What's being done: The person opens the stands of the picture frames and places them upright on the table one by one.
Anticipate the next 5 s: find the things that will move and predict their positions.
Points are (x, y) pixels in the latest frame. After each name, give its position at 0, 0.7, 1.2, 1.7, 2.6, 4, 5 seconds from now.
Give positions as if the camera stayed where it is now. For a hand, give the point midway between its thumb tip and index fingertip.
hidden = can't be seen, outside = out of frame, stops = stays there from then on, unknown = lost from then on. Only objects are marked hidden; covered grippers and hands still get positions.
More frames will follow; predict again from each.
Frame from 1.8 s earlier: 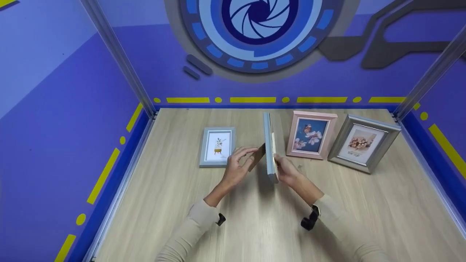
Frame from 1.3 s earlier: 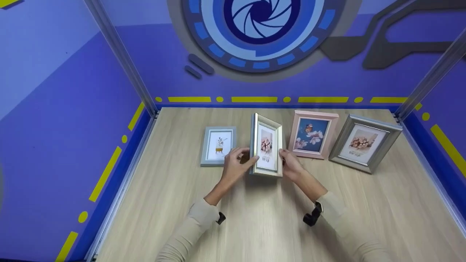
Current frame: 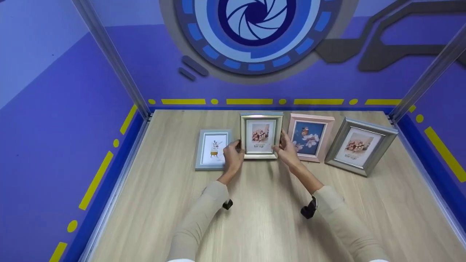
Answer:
light blue picture frame: (214, 149) (214, 149) (214, 149) (214, 149) (215, 149) (219, 155) (220, 160)
left hand: (245, 148) (246, 146) (245, 148) (221, 159) (201, 160) (206, 168) (209, 177)
right hand: (280, 141) (281, 143) (281, 152) (266, 172) (238, 173) (241, 166) (243, 166)

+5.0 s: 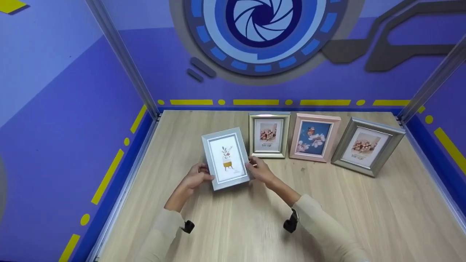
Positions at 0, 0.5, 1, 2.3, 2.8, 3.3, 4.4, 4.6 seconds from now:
light blue picture frame: (226, 159) (241, 157) (266, 156) (284, 155) (285, 155) (283, 157) (277, 161) (275, 162)
left hand: (216, 175) (227, 172) (255, 169) (283, 171) (282, 173) (277, 175) (268, 169) (267, 169)
right hand: (249, 165) (262, 159) (281, 159) unknown

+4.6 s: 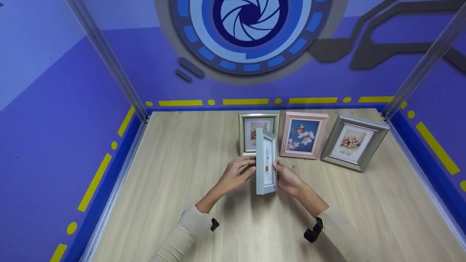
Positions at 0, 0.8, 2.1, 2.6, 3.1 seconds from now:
light blue picture frame: (266, 161) (250, 161) (218, 150) (216, 142) (216, 142)
left hand: (258, 168) (238, 173) (205, 161) (204, 153) (205, 154)
right hand: (274, 164) (269, 158) (238, 151) (234, 144) (235, 144)

